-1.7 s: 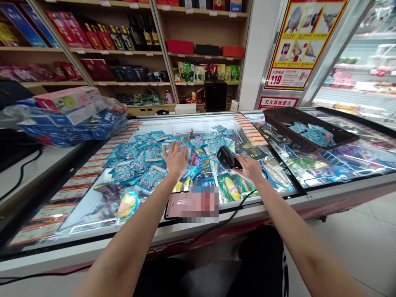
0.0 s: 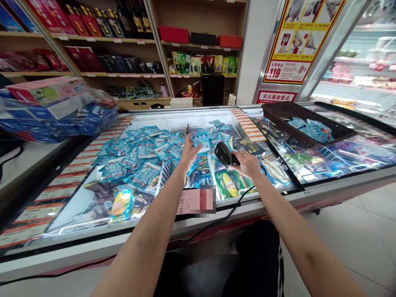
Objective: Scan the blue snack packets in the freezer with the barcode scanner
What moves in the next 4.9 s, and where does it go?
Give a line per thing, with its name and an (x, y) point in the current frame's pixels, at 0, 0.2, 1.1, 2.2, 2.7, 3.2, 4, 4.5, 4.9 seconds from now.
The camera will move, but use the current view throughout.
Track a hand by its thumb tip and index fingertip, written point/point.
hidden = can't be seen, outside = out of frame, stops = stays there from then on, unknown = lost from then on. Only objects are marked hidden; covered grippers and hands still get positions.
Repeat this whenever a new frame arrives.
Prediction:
blue snack packet: hidden hidden hidden hidden hidden (188, 153) (205, 151) (210, 149) (209, 148)
left hand: (204, 145)/(196, 135) (202, 143)/(197, 137) (201, 142)/(196, 142) (196, 142)/(189, 137) (184, 150)/(181, 142) (188, 152)/(193, 149) (216, 153)/(208, 153) (215, 156)/(205, 147) unknown

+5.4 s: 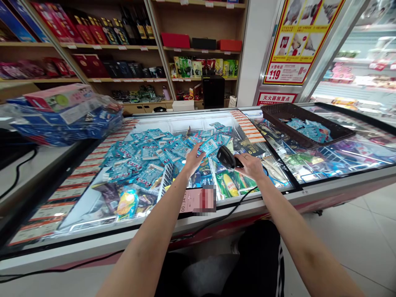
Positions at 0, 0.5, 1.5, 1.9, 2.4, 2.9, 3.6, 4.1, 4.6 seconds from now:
blue snack packet: (209, 148) (209, 147) (202, 146) (186, 149) hidden hidden hidden hidden hidden
blue snack packet: hidden hidden hidden hidden (184, 167) (202, 154) (207, 153) (204, 149) (204, 151)

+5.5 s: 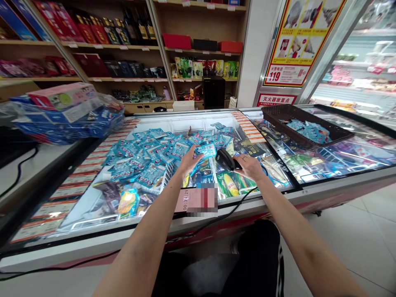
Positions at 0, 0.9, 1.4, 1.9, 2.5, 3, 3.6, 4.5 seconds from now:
black barcode scanner: (226, 160) (227, 160) (227, 159) (227, 159) (225, 156) (227, 149) (231, 145) (226, 148)
blue snack packet: (206, 151) (206, 151) (199, 147) hidden hidden hidden hidden hidden
left hand: (204, 155)/(200, 147) (204, 155)/(200, 147) (198, 152)/(193, 141) (188, 153)/(191, 148) (190, 150)/(191, 149) (194, 143)/(196, 142) (205, 133)/(205, 131) (208, 142)/(206, 132)
right hand: (234, 168)/(234, 159) (234, 168)/(233, 159) (234, 167)/(234, 158) (234, 167)/(233, 158) (233, 164)/(232, 154) (235, 157)/(234, 148) (237, 153)/(237, 145) (233, 156)/(232, 148)

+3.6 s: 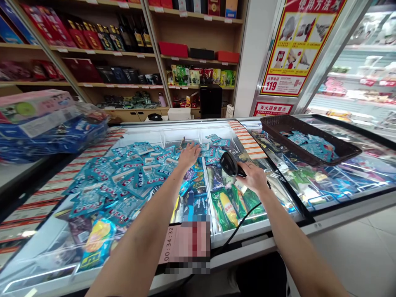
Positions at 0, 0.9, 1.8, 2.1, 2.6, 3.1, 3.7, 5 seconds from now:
black barcode scanner: (230, 164) (224, 169) (214, 162) (214, 162) (214, 163) (213, 164) (218, 162) (214, 167)
left hand: (200, 149)/(200, 146) (203, 160)/(201, 148) (200, 158)/(202, 148) (200, 158)/(201, 148) (199, 157)/(200, 147) (195, 155)/(196, 145) (201, 156)/(200, 147) (195, 157)/(198, 147)
right hand: (237, 174)/(238, 164) (233, 178)/(231, 168) (223, 172)/(223, 162) (223, 172)/(222, 162) (224, 173)/(223, 164) (223, 175)/(222, 164) (227, 172)/(226, 162) (225, 176)/(222, 166)

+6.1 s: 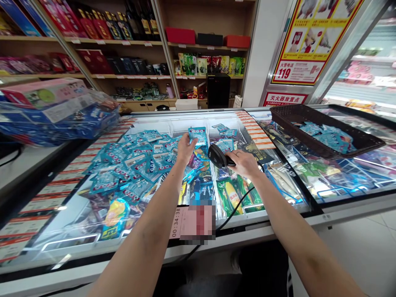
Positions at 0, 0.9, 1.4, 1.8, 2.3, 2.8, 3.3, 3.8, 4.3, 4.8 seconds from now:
black barcode scanner: (218, 156) (218, 157) (218, 156) (219, 156) (226, 149) (228, 147) (228, 147) (227, 148) (225, 151) (220, 155)
blue snack packet: hidden hidden hidden hidden hidden (215, 150) (213, 150) (198, 136) stops
left hand: (197, 138)/(193, 135) (197, 140)/(192, 138) (197, 140)/(193, 137) (198, 140)/(192, 138) (186, 141)/(179, 128) (213, 151)/(216, 150) (211, 153)/(215, 143) (200, 139)/(194, 137) (196, 136)/(193, 139) unknown
right hand: (229, 164)/(226, 154) (229, 165)/(226, 155) (229, 165)/(226, 155) (229, 165)/(227, 155) (234, 159)/(234, 150) (236, 156)/(237, 149) (236, 156)/(236, 149) (235, 157)/(235, 150) (233, 161)/(232, 152) (230, 163)/(228, 154)

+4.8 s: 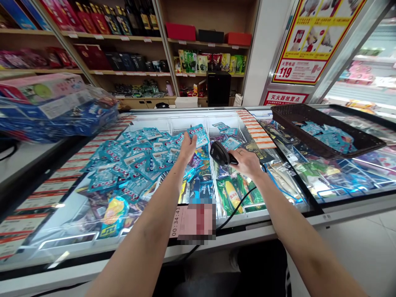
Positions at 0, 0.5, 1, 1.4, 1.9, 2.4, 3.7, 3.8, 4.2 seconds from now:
black barcode scanner: (221, 153) (219, 154) (219, 154) (223, 152) (232, 146) (233, 147) (229, 149) (229, 150) (224, 154)
blue snack packet: hidden hidden hidden hidden hidden (218, 149) (211, 148) (208, 147) (206, 142)
right hand: (230, 162)/(229, 153) (229, 163)/(228, 154) (229, 163)/(228, 154) (233, 160)/(232, 152) (239, 156)/(241, 147) (239, 156)/(241, 148) (237, 158)/(237, 150) (236, 159)/(236, 151) (233, 163)/(232, 154)

